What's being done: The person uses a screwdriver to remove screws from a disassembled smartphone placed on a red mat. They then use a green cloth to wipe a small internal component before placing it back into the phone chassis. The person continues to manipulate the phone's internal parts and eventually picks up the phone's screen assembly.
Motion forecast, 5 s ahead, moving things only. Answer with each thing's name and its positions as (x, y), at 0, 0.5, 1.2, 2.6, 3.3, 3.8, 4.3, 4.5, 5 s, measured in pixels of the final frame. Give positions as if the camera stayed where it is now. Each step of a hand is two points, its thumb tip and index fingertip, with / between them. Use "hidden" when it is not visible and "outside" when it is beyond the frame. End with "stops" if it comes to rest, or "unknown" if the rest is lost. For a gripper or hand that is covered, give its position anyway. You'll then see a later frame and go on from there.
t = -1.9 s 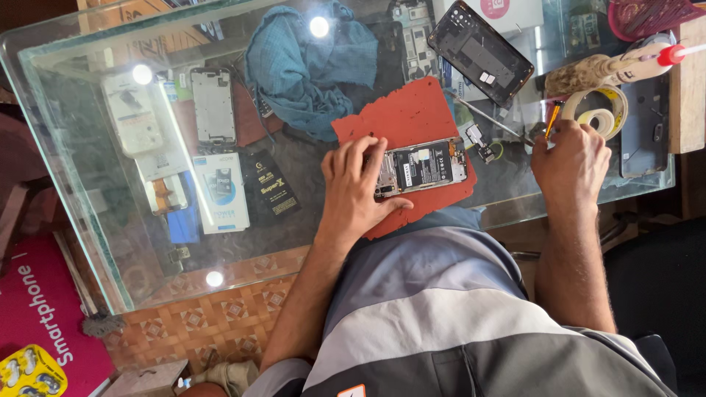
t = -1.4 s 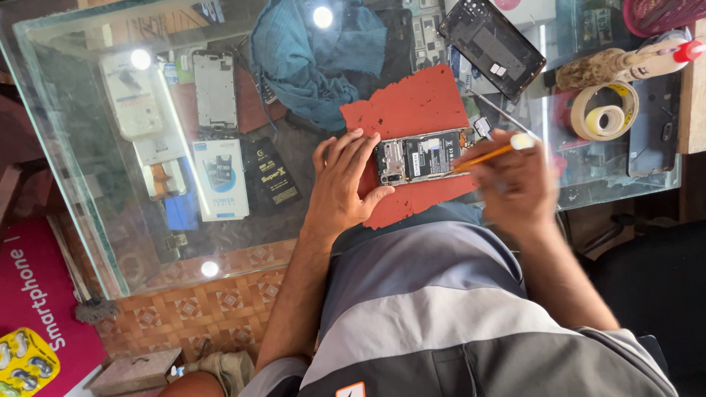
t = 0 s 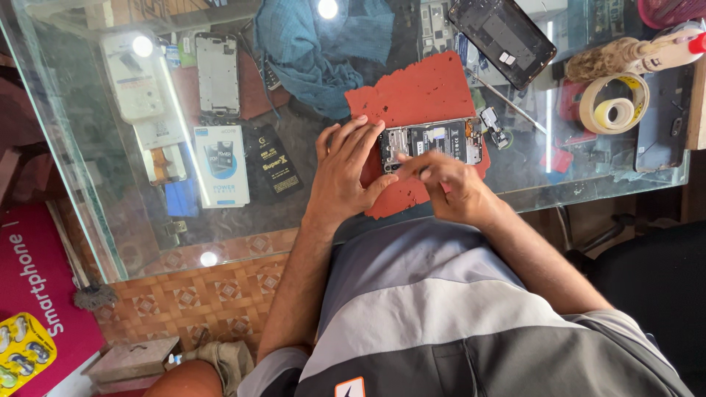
orange precision screwdriver: (417, 172) (420, 166) (418, 163) (496, 124) (479, 138) (470, 143) (465, 143) (470, 143) (502, 117)
left hand: (402, 178)/(377, 124) (402, 179)/(378, 123) (402, 179)/(377, 122) (411, 157)/(414, 146) stops
right hand: (417, 177)/(424, 174) (407, 175)/(421, 157) (411, 174)/(418, 155) (499, 125)/(494, 113) (482, 141)/(474, 126) (478, 147)/(475, 129) (475, 147)/(471, 129) (476, 149)/(474, 132) (477, 129)/(486, 127)

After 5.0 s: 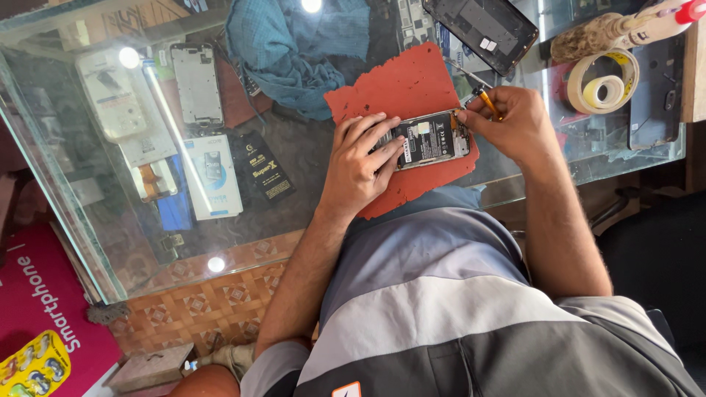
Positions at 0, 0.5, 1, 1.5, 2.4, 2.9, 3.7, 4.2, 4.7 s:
orange precision screwdriver: (489, 103) (482, 96) (480, 98) (490, 89) (528, 79) (512, 114) (419, 132) (404, 129) (384, 143)
opened smartphone with exposed battery: (421, 140) (420, 141) (421, 142) (422, 143) (427, 147) (427, 147) (408, 140) stops
black phone back cover: (481, 26) (481, 26) (481, 26) (481, 26) (487, 23) (468, 19) stops
left hand: (397, 155)/(402, 139) (396, 155)/(401, 141) (396, 157)/(401, 141) (397, 158)/(402, 142) (474, 33)/(478, 31) (407, 87)/(407, 59) (378, 178)/(360, 134) (376, 180)/(357, 140) (372, 185)/(354, 143)
right hand: (464, 117)/(473, 114) (458, 116)/(470, 117) (459, 117)/(475, 121) (474, 104)/(483, 109) (518, 82)/(523, 76) (487, 119)/(514, 108) (406, 146)/(437, 129) (396, 139)/(419, 127) (377, 145)/(391, 136)

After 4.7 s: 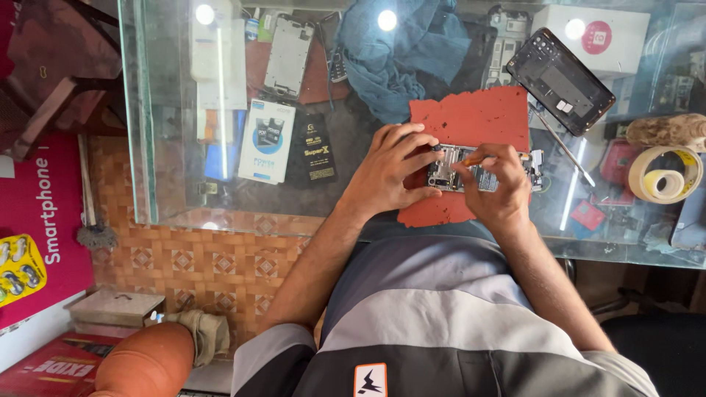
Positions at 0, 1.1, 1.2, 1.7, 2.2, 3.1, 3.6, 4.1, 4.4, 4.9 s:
orange precision screwdriver: (471, 162) (472, 158) (475, 159) (484, 152) (659, 84) (653, 84) (491, 139) (491, 142) (470, 152) (462, 160)
left hand: (441, 196)/(439, 154) (445, 195)/(444, 154) (444, 195)/(442, 155) (444, 196)/(441, 155) (445, 198)/(443, 143) (444, 200)/(442, 142) (442, 199)/(437, 125) stops
right hand: (458, 163)/(487, 157) (473, 167)/(490, 151) (463, 169)/(491, 146) (475, 161)/(505, 139) (645, 82)/(675, 68) (629, 89)/(642, 78) (475, 149)/(516, 134) (480, 151)/(514, 139) (460, 161)/(491, 148) (454, 165)/(473, 157)

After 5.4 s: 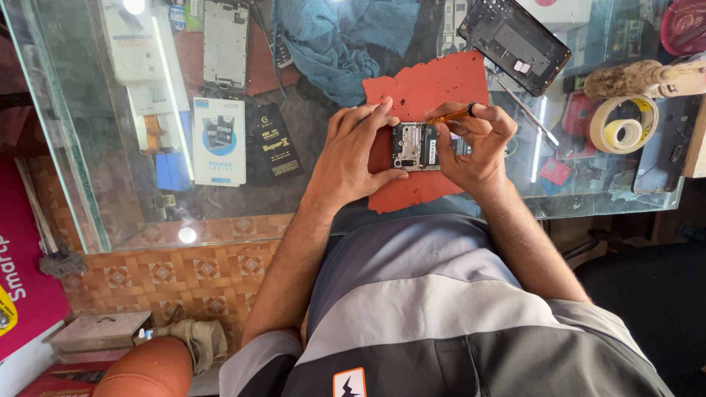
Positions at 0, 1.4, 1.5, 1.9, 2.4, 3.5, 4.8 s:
orange precision screwdriver: (451, 116) (428, 120) (431, 126) (445, 116) (401, 169) (386, 152) (430, 138)
opened smartphone with exposed battery: (440, 147) (438, 150) (438, 149) (440, 149) (440, 149) (451, 158) (445, 150)
left hand: (408, 180)/(386, 99) (404, 181)/(385, 101) (405, 181)/(383, 101) (406, 180)/(385, 101) (396, 177)/(388, 106) (393, 153)/(394, 135) (407, 184)/(389, 105)
right hand: (441, 125)/(472, 111) (432, 128)/(450, 121) (429, 136)/(445, 121) (426, 126)/(460, 96) (422, 151)/(408, 133) (523, 80)/(522, 59) (422, 145)/(451, 132)

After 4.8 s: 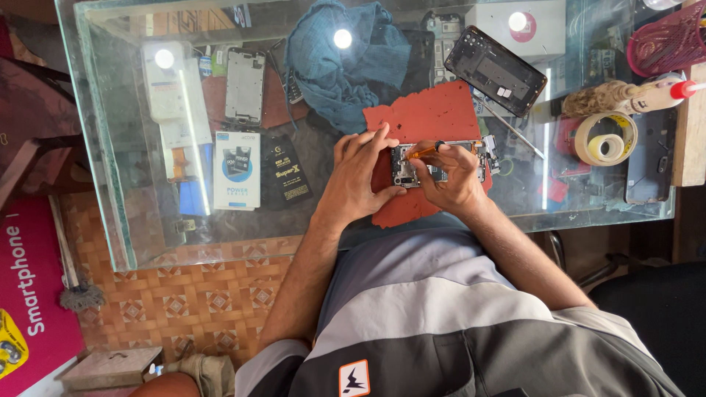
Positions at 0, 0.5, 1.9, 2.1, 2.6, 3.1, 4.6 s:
orange precision screwdriver: (424, 152) (420, 154) (410, 151) (407, 160) (418, 143) (495, 102) (416, 134)
right hand: (417, 160)/(441, 145) (413, 164)/(436, 150) (403, 164)/(419, 142) (409, 163)/(415, 149) (405, 155)/(425, 129) (480, 110)/(522, 75) (408, 144)/(429, 125)

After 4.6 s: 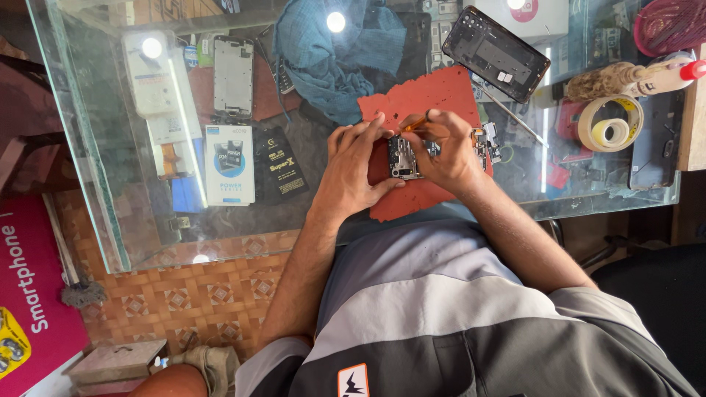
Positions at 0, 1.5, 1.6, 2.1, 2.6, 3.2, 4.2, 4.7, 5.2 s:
orange precision screwdriver: (415, 126) (416, 117) (409, 121) (421, 113) (556, 32) (416, 125) (416, 131) (398, 140) (398, 134)
right hand: (406, 135)/(429, 116) (397, 134)/(422, 105) (402, 133)/(419, 110) (414, 124)/(435, 100) (531, 39)/(543, 34) (406, 140)/(436, 107) (408, 140)/(433, 127) (386, 151)/(405, 137) (390, 140)/(400, 121)

